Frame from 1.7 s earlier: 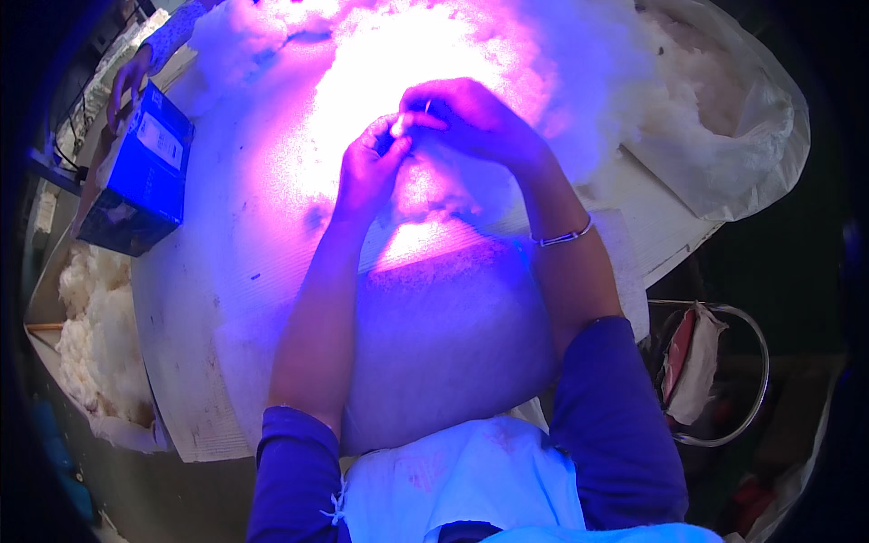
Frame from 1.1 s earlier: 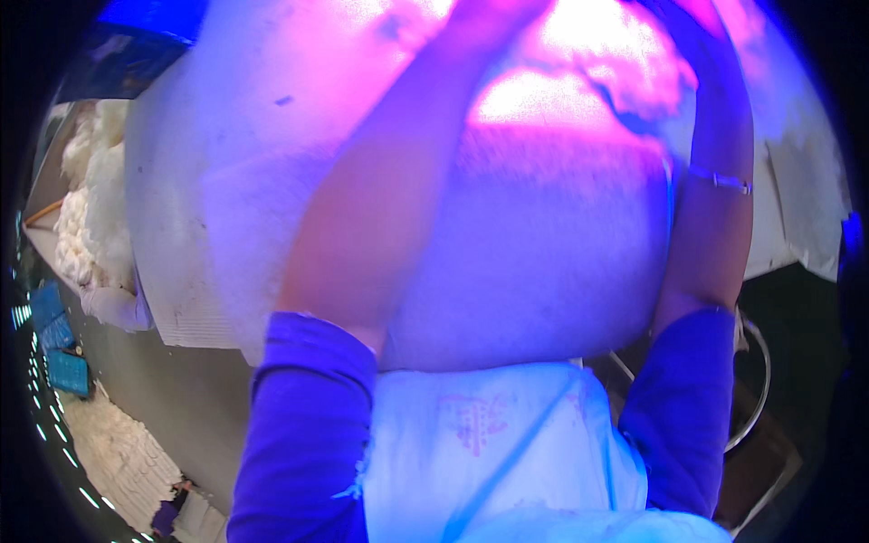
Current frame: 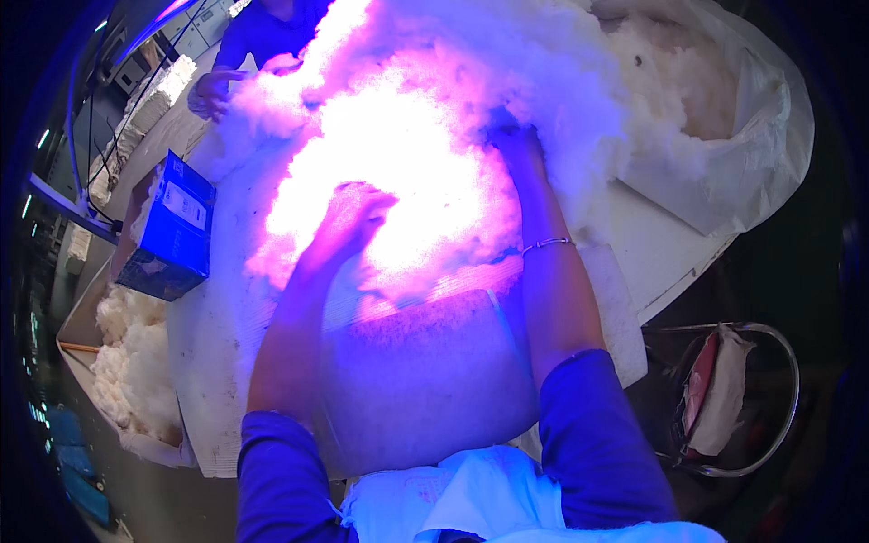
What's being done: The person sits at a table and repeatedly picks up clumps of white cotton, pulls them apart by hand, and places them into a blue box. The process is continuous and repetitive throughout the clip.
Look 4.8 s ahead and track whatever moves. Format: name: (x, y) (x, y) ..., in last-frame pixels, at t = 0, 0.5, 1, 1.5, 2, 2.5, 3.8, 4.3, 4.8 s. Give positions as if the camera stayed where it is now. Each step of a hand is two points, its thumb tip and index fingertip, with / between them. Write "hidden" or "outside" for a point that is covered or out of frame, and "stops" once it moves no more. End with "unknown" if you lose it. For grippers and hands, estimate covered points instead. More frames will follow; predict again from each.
clump of white cotton: (401, 183) (340, 195) (353, 205) (365, 191) (354, 194) (359, 194) (358, 192) (364, 200) (369, 202)
left hand: (381, 220)/(390, 203) (336, 244)/(326, 210) (307, 253)/(305, 233) (305, 243)/(299, 223) (434, 213)/(427, 170) (426, 216)/(418, 179) (421, 210)/(411, 183) (401, 273)/(402, 260) (389, 300)/(388, 288)
right hand: (485, 127)/(502, 132) (392, 138)/(379, 106) (439, 135)/(424, 91) (468, 175)/(460, 161) (453, 179)/(442, 174) (450, 188)/(441, 185) (442, 194)/(417, 177) (464, 147)/(440, 132) (437, 172)/(428, 135)

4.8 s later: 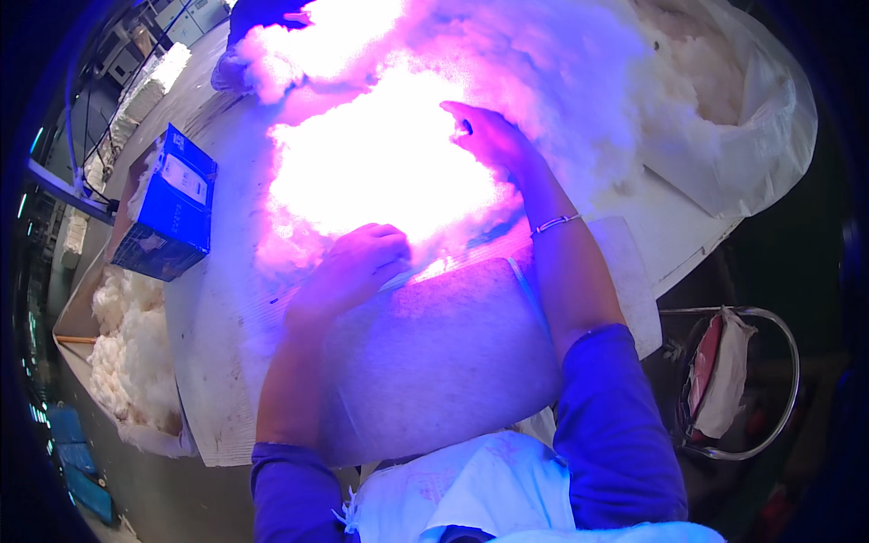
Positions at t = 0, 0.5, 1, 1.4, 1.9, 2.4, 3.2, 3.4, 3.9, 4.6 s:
left hand: (404, 270)/(403, 257) (384, 214)/(383, 188) (351, 226)/(351, 203) (361, 224)/(349, 198) (350, 233)/(343, 216) (347, 235)/(345, 221) (337, 194)/(328, 212) (330, 197)/(315, 219) (318, 190)/(316, 183) (313, 189)/(302, 168)
right hand: (451, 142)/(442, 105) (388, 143)/(381, 131) (367, 180)/(358, 164) (365, 150)/(366, 149) (389, 173)/(380, 158) (363, 191)/(349, 178) (400, 163)/(384, 151) (416, 159)/(395, 140) (382, 173)/(380, 161) (379, 177)/(368, 169)

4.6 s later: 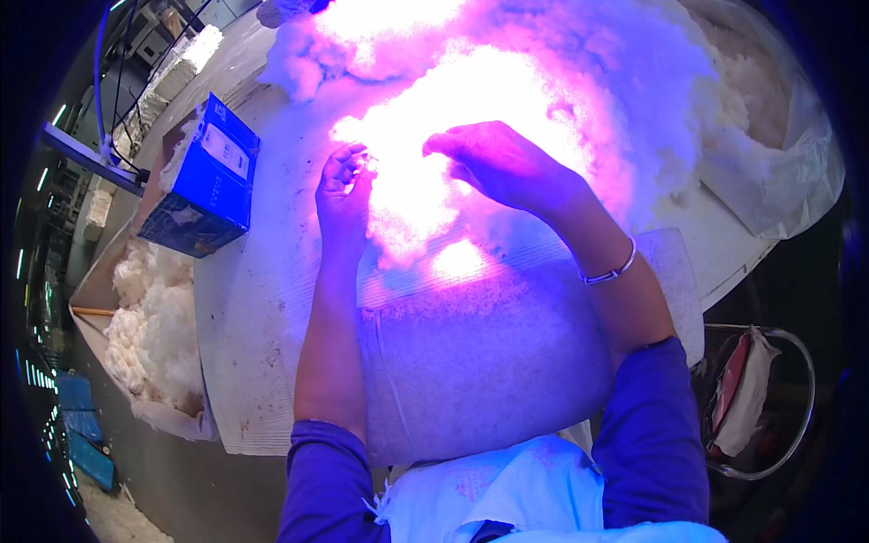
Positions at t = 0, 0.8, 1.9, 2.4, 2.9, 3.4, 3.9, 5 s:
clump of white cotton: (448, 143) (450, 157) (445, 158) (461, 145) (451, 155) (470, 143) (472, 165) (441, 153)
left hand: (373, 170)/(362, 147) (398, 194)/(401, 174) (387, 171)/(393, 172) (371, 158)/(381, 156) (416, 199)/(406, 164) (409, 209)/(404, 161) (408, 182)/(375, 150) (383, 200)/(373, 170)
right hand: (451, 163)/(439, 154) (449, 144)/(447, 134) (456, 113)/(444, 95) (407, 217)/(387, 206) (435, 125)/(432, 113) (406, 178)/(398, 165) (540, 156)/(515, 131) (475, 133)/(480, 113)

